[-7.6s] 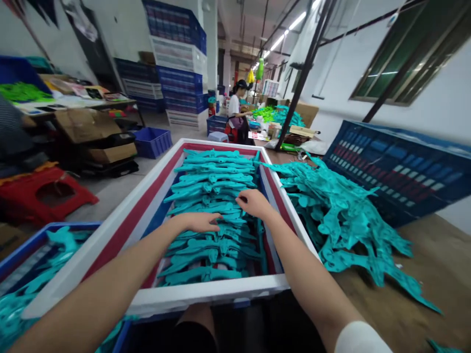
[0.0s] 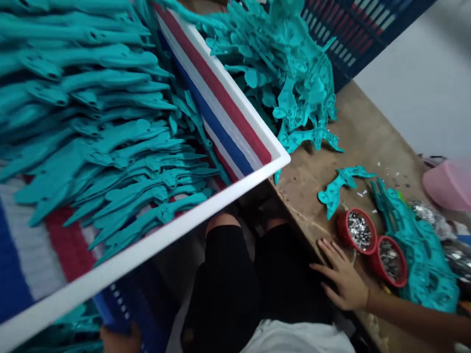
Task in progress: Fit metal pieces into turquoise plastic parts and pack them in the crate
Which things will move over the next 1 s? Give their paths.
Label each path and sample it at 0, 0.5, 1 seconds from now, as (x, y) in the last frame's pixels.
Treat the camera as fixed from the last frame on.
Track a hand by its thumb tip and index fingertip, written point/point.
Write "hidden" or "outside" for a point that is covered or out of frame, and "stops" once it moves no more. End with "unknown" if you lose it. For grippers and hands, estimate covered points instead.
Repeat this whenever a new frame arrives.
right hand: (323, 279)/(310, 265) (315, 274)/(305, 253) (320, 282)/(307, 277)

